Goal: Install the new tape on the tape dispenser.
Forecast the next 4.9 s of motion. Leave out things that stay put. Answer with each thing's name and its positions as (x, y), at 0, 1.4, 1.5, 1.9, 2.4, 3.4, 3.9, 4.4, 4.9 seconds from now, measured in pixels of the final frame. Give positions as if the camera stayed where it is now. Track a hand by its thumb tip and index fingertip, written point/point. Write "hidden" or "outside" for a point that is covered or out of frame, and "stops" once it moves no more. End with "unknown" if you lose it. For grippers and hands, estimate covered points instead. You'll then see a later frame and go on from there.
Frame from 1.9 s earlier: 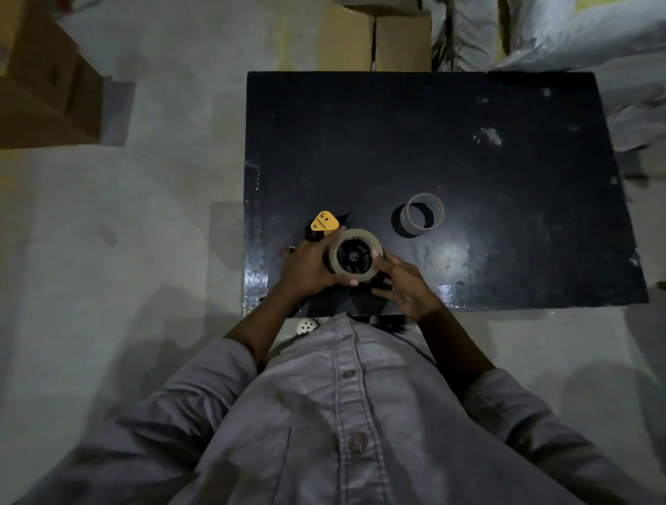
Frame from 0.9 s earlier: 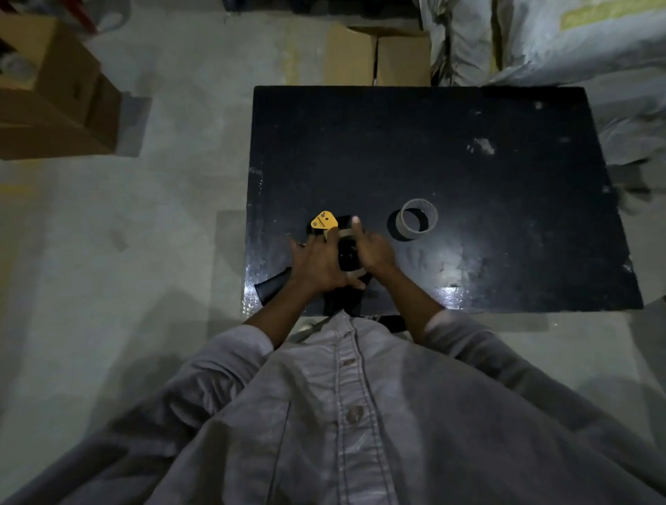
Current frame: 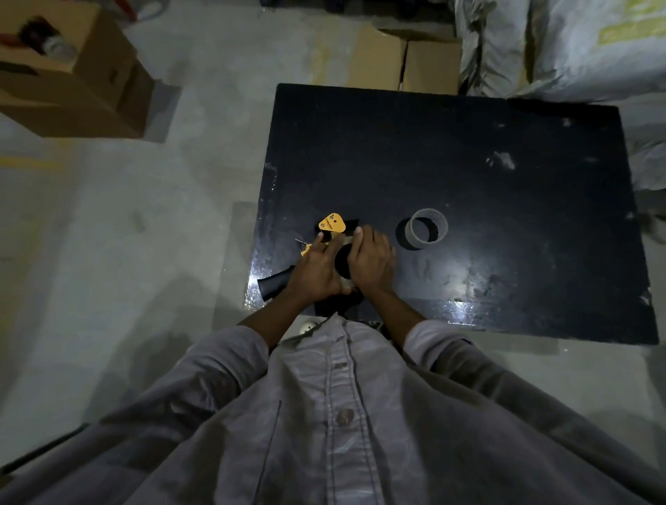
yellow and black tape dispenser: (329, 230) (324, 244) (325, 244) (323, 242) (318, 260) (329, 279) (331, 281) stops
left hand: (354, 288)/(341, 233) (353, 281)/(336, 238) (350, 280)/(335, 238) (354, 274)/(337, 237) (326, 287)/(327, 243) (330, 261)/(333, 255) stops
right hand: (363, 227)/(362, 237) (367, 241)/(363, 255) (367, 242)/(365, 259) (361, 234)/(358, 251) (345, 297)/(345, 236) (345, 286)/(370, 232) (346, 284)/(370, 231) (349, 281)/(371, 230) (351, 283)/(370, 228)

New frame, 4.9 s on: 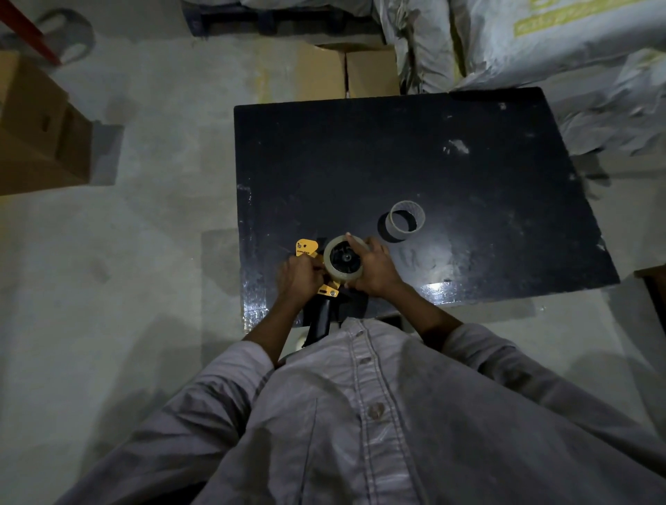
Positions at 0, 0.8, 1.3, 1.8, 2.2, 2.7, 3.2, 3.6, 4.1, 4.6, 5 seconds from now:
clear packing tape roll: (344, 258) (347, 258) (343, 254) (338, 249) (334, 247) (334, 248) (331, 247) (330, 247) (328, 246) stops
yellow and black tape dispenser: (329, 286) (327, 288) (330, 286) (327, 282) (327, 282) (325, 282) (324, 281) (321, 281) (320, 281) stops
left hand: (319, 265)/(323, 264) (322, 263)/(320, 260) (323, 266)/(322, 270) (323, 268)/(321, 272) (311, 268)/(307, 283) (308, 266)/(312, 265) (304, 273)/(300, 281) (298, 285)/(298, 282) (277, 303)/(278, 304) (267, 297)/(265, 296) (269, 303)/(271, 294)
right hand: (345, 284)/(352, 229) (314, 314)/(356, 281) (310, 304)/(340, 289) (318, 307)/(343, 282) (323, 306)/(343, 279) (323, 306)/(343, 279) (322, 305)/(343, 277) (322, 305)/(343, 275) (325, 305)/(343, 274) (305, 302)/(331, 270) (309, 289)/(339, 269)

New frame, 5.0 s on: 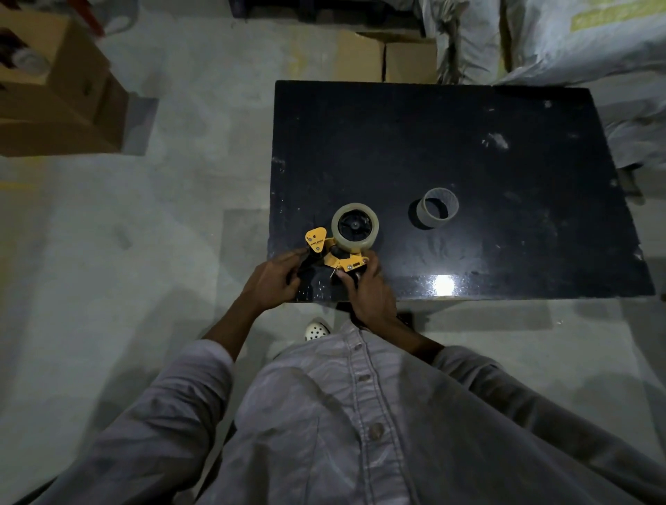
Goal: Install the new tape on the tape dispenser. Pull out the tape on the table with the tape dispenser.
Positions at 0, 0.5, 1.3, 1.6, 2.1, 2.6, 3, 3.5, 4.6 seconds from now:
clear packing tape roll: (355, 227) (351, 227) (350, 227) (350, 227) (357, 226) (419, 203) (418, 215) (423, 194) (423, 155)
yellow and black tape dispenser: (342, 260) (342, 262) (343, 264) (343, 263) (348, 262) (401, 244) (398, 233) (400, 234) (414, 196)
left hand: (295, 275)/(298, 267) (294, 281)/(296, 274) (290, 249)/(302, 283) (304, 249)/(311, 272) (302, 263)/(305, 269) (348, 226)/(350, 235) (355, 197)/(363, 207) (348, 211)/(351, 221) (341, 173)/(337, 181)
right hand: (337, 265)/(367, 250) (329, 270)/(367, 254) (345, 273)/(353, 285) (350, 259)/(350, 286) (359, 246)/(359, 280) (412, 240)/(413, 264) (427, 246)/(419, 257) (420, 228)/(405, 259) (425, 184)/(420, 220)

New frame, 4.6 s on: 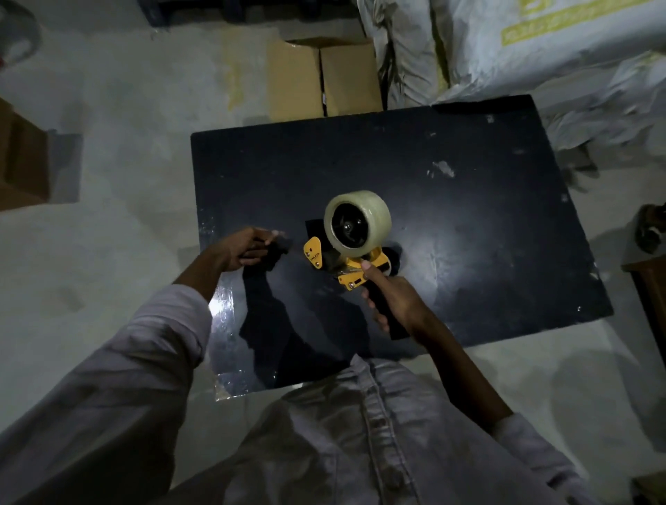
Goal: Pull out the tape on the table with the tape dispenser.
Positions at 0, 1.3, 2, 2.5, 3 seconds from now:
clear packing tape roll: (357, 223) (325, 250) (328, 243) (341, 263) (375, 333)
yellow and black tape dispenser: (354, 271) (343, 279) (341, 274) (351, 297) (383, 367)
left hand: (278, 234)/(275, 243) (299, 199)/(291, 206) (280, 256)/(274, 245) (299, 310)/(281, 269) (324, 339)/(309, 295)
right hand: (363, 258)/(365, 294) (331, 286)/(343, 298) (331, 278)/(333, 289) (343, 296)/(350, 314) (382, 365)/(384, 396)

